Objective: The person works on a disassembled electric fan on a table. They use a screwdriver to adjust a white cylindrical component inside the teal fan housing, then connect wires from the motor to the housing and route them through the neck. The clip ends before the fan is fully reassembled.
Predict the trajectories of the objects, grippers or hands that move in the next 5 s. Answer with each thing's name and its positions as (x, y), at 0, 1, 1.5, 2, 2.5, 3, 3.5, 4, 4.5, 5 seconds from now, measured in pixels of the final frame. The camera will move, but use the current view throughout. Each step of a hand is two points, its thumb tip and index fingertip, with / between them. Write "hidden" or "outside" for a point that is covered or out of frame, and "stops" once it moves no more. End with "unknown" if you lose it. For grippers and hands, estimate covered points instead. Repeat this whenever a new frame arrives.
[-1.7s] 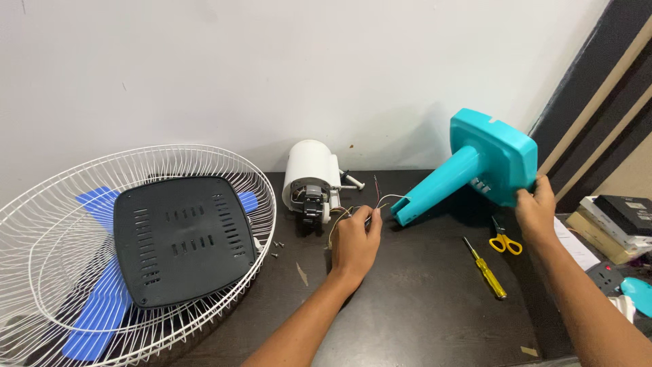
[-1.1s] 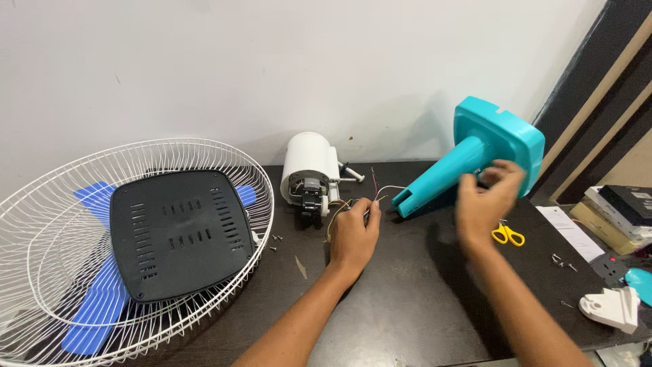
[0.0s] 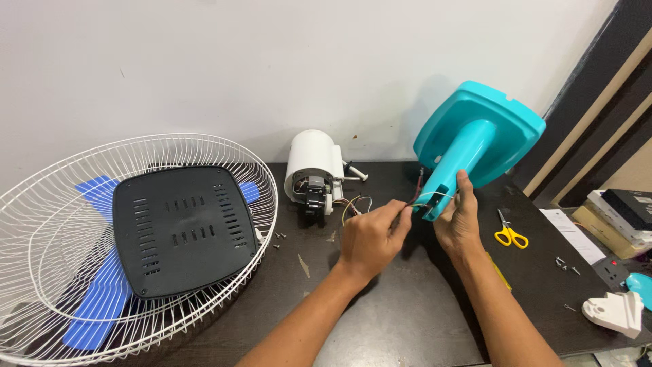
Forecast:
teal fan base housing: (474, 140) (462, 135) (483, 138) (489, 143) (484, 140) (482, 140) (479, 144) (480, 150) (486, 150) (495, 151)
bundle of motor wires: (410, 204) (416, 207) (424, 215) (425, 217) (412, 199) (418, 196) (422, 199) (449, 196) (484, 198) (486, 198)
left hand: (409, 209)/(406, 210) (417, 212)/(411, 209) (424, 220)/(419, 216) (424, 223)/(419, 220) (413, 206)/(408, 202) (416, 205)/(417, 192) (418, 208)/(420, 193) (443, 202)/(448, 185) (476, 208)/(485, 193) (476, 202)/(475, 196)
right hand: (461, 174)/(444, 164) (502, 170)/(442, 159) (538, 165)/(472, 147) (537, 168)/(482, 144) (522, 168)/(467, 146) (521, 169)/(465, 149) (532, 177)/(467, 152) (529, 184)/(473, 163) (539, 186)/(475, 164) (545, 186)/(491, 164)

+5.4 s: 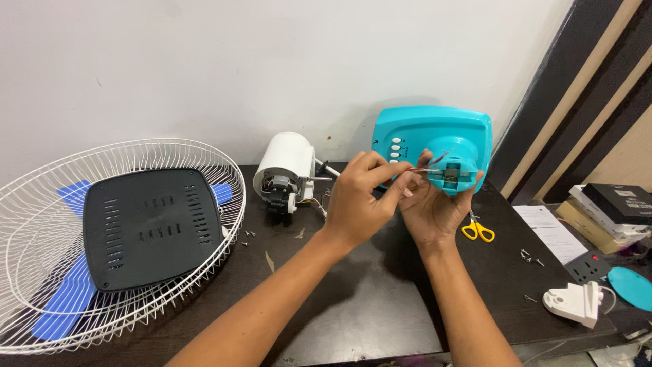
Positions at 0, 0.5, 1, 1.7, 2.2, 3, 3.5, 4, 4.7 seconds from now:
bundle of motor wires: (416, 170) (412, 173) (421, 176) (413, 179) (403, 158) (408, 171) (403, 167) (411, 171) (398, 175)
left hand: (410, 177)/(409, 166) (398, 183)/(404, 167) (420, 177)/(407, 172) (413, 181)/(398, 183) (420, 153)/(407, 163) (400, 166)/(404, 165) (395, 165)/(399, 159) (405, 170)/(403, 165) (399, 168)/(400, 148)
right hand: (484, 175)/(442, 157) (485, 175)/(442, 155) (483, 173)/(441, 152) (475, 172)/(433, 148) (480, 169)/(426, 151) (469, 171)/(422, 153) (470, 173)/(423, 155) (469, 172)/(421, 155) (461, 169)/(416, 153)

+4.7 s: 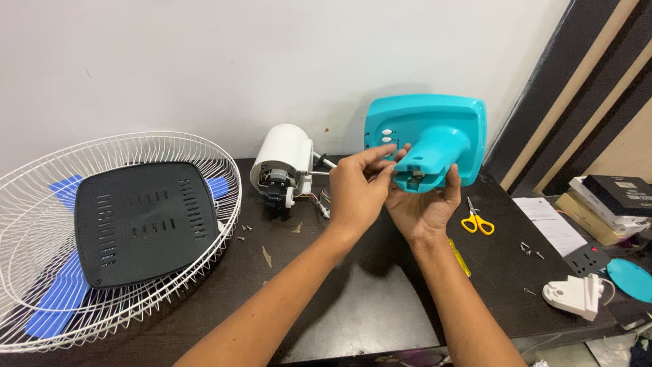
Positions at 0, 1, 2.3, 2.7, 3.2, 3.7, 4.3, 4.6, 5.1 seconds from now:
teal fan base housing: (435, 138) (440, 150) (429, 144) (426, 144) (419, 146) (423, 150) (423, 151) stops
bundle of motor wires: (393, 170) (357, 189) (360, 181) (360, 182) (350, 190) (332, 200) (334, 198) (321, 199) (325, 194)
left hand: (395, 163)/(395, 142) (352, 195)/(364, 205) (359, 201)/(355, 174) (348, 190)/(355, 188) (345, 193)/(356, 178) (339, 203)/(340, 160) (330, 201)/(339, 187) (327, 204)/(338, 173) (321, 197)/(331, 183)
right hand: (458, 164)/(413, 147) (426, 177)/(404, 152) (441, 174)/(405, 147) (436, 174)/(401, 149) (413, 179)/(384, 154) (394, 184)/(382, 160) (389, 186)/(380, 162) (378, 188)/(374, 165) (378, 187)/(377, 163)

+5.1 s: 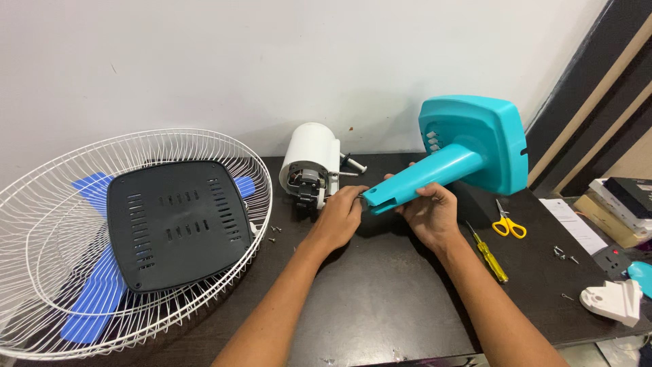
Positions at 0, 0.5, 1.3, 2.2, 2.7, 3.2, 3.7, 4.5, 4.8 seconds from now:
teal fan base housing: (461, 158) (458, 160) (458, 161) (463, 161) (458, 159) (443, 162) (436, 161) (433, 159) (438, 172)
left hand: (358, 200)/(366, 186) (356, 204)/(355, 178) (350, 206)/(343, 170) (358, 197)/(361, 191) (361, 198)/(365, 192) (342, 208)/(346, 183) (351, 216)/(345, 178) (357, 212)/(347, 187) (346, 216)/(346, 184)
right hand: (420, 191)/(413, 166) (415, 192)/(408, 167) (403, 190)/(391, 183) (419, 192)/(410, 170) (417, 190)/(406, 170) (393, 194)/(378, 188) (383, 194)/(376, 196) (387, 186)/(394, 208) (396, 187)/(405, 197)

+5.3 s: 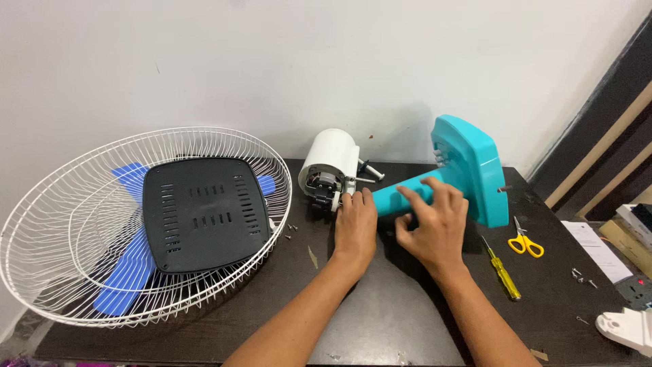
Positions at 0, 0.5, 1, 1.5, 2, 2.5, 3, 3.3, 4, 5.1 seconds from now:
teal fan base housing: (453, 181) (454, 185) (452, 186) (452, 186) (453, 186) (456, 187) (452, 186) (453, 184) (453, 186) (452, 198)
bundle of motor wires: hidden hidden (342, 208) (342, 208) (342, 208) hidden hidden hidden hidden (509, 205)
left hand: (364, 226)/(363, 191) (374, 184)/(361, 176) (323, 168)/(330, 170) (320, 170)/(326, 170) (315, 171)/(322, 171) (373, 192)/(372, 189) (384, 221)/(392, 187) (383, 221)/(391, 187) (390, 209)/(379, 188) (377, 229)/(372, 191)
right hand: (409, 217)/(403, 189) (406, 223)/(401, 193) (405, 222)/(397, 194) (401, 223)/(398, 193) (401, 224)/(396, 190) (408, 215)/(410, 190) (463, 192)/(489, 181) (487, 183)/(526, 178) (488, 181)/(493, 191) (512, 222)/(492, 217)

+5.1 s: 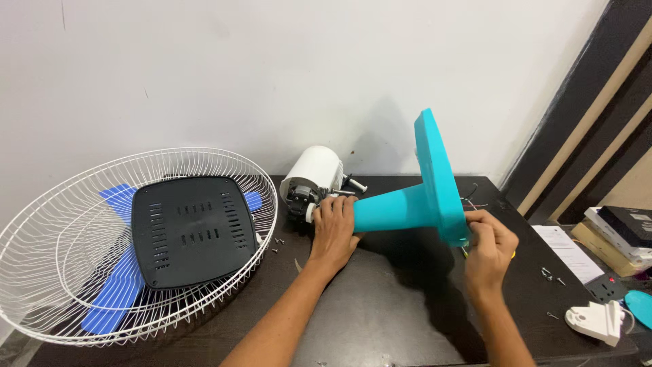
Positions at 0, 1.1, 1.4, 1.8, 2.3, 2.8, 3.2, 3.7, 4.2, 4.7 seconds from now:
teal fan base housing: (425, 201) (430, 213) (434, 218) (432, 233) (434, 238) (412, 231) (406, 220) (397, 214) (393, 213) (386, 210)
bundle of motor wires: (471, 204) hidden hidden hidden hidden hidden hidden (390, 236) (388, 230) (396, 230)
white fan motor: (312, 182) (312, 182) (312, 182) (312, 182) (312, 182) (312, 182) (301, 182) (295, 182) stops
left hand: (360, 234)/(353, 198) (358, 240)/(355, 202) (354, 238)/(358, 201) (352, 240)/(360, 202) (370, 255)/(376, 205) (376, 240)/(360, 189) (346, 199)/(363, 195) (356, 221)/(353, 196) (357, 217)/(350, 191) (337, 199)/(320, 164)
right hand: (477, 220)/(460, 217) (443, 230)/(449, 201) (446, 241)/(445, 217) (444, 249)/(447, 237) (449, 259)/(451, 237) (406, 248)/(415, 246) (401, 236)/(406, 234) (386, 235)/(394, 231) (376, 221)/(380, 217) (377, 218)/(378, 213)

